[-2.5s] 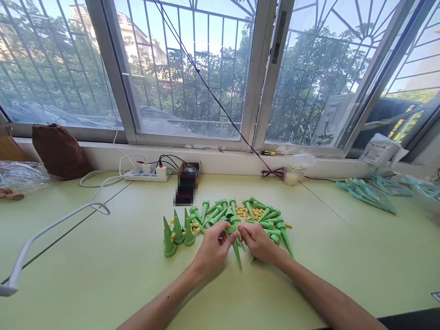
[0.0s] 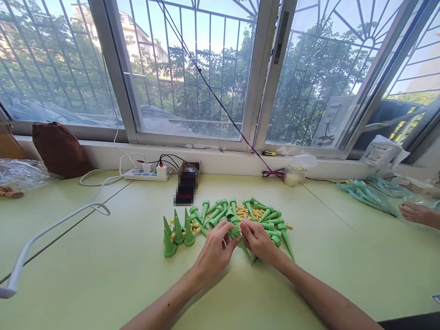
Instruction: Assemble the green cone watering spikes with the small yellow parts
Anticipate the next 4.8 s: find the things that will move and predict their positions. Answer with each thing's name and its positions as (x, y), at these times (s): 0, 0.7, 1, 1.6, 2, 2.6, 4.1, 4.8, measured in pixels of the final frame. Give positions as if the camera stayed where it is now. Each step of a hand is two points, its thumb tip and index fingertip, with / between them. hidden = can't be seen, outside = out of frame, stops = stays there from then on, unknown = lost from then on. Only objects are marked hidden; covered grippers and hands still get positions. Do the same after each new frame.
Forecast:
left hand: (240, 237)/(237, 239) (242, 241)/(241, 242) (242, 242)/(242, 242) (241, 231)/(236, 233) (241, 228)/(233, 238) (240, 234)/(235, 241) (241, 230)/(230, 238) (244, 239)/(235, 243)
right hand: (240, 223)/(247, 238) (240, 223)/(249, 241) (241, 222)/(250, 240) (240, 224)/(238, 227) (240, 224)/(240, 232) (240, 225)/(249, 240) (242, 225)/(242, 231) (240, 224)/(250, 240)

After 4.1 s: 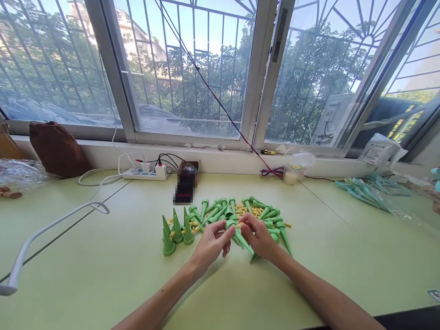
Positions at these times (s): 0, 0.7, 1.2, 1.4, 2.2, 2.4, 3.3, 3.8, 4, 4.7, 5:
green cone watering spike: (238, 235) (241, 241) (241, 242) (240, 240) (235, 237) (235, 237) (232, 241) (232, 255) stops
small yellow valve body: (239, 225) hidden hidden hidden (237, 227) (237, 227) (236, 230) (238, 247) stops
left hand: (239, 228)/(229, 236) (242, 237)/(233, 241) (238, 242)/(241, 242) (238, 239)/(240, 239) (236, 224)/(231, 235) (236, 225)/(230, 235) (236, 223)/(230, 221) (237, 240)/(238, 239) (235, 241)/(235, 240) (238, 234)/(237, 240) (237, 235)/(237, 242)
right hand: (240, 224)/(241, 229) (239, 223)/(249, 238) (238, 223)/(249, 240) (239, 222)/(248, 238) (238, 226)/(238, 231) (237, 226)/(239, 234) (236, 224)/(242, 237) (245, 213)/(248, 229) (244, 214)/(248, 228) (241, 232)/(238, 233) (240, 233)/(236, 232)

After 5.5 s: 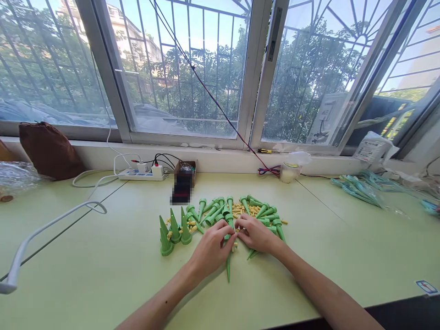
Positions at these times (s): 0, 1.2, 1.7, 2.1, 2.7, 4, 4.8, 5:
small yellow valve body: (234, 247) (234, 247) (234, 245) (233, 242) (232, 239) (232, 238) stops
small yellow valve knob: hidden (234, 217) (234, 219) (234, 220) (232, 225) stops
left hand: (234, 235)/(234, 242) (231, 237)/(234, 239) (230, 240)/(234, 241) (229, 235)/(235, 236) (229, 232)/(235, 236) (228, 231)/(234, 232) stops
right hand: (238, 232)/(237, 233) (238, 219)/(233, 221) (237, 221)/(236, 226) (236, 221)/(236, 226) (234, 226)/(235, 230) (234, 225)/(232, 232) (232, 228)/(233, 235) (232, 228)/(235, 236)

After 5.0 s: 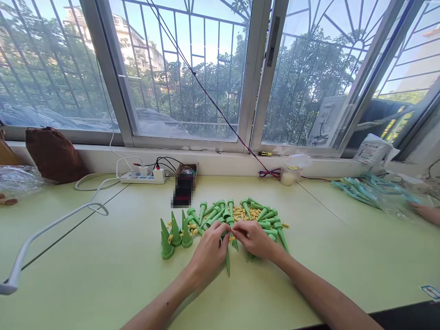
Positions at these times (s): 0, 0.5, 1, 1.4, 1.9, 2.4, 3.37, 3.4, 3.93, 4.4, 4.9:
right hand: (233, 231)/(236, 239) (234, 233)/(236, 239) (234, 232)/(236, 240) (235, 232)/(238, 242) (234, 233)/(238, 243) (233, 234)/(238, 242) (230, 237)/(237, 245) stops

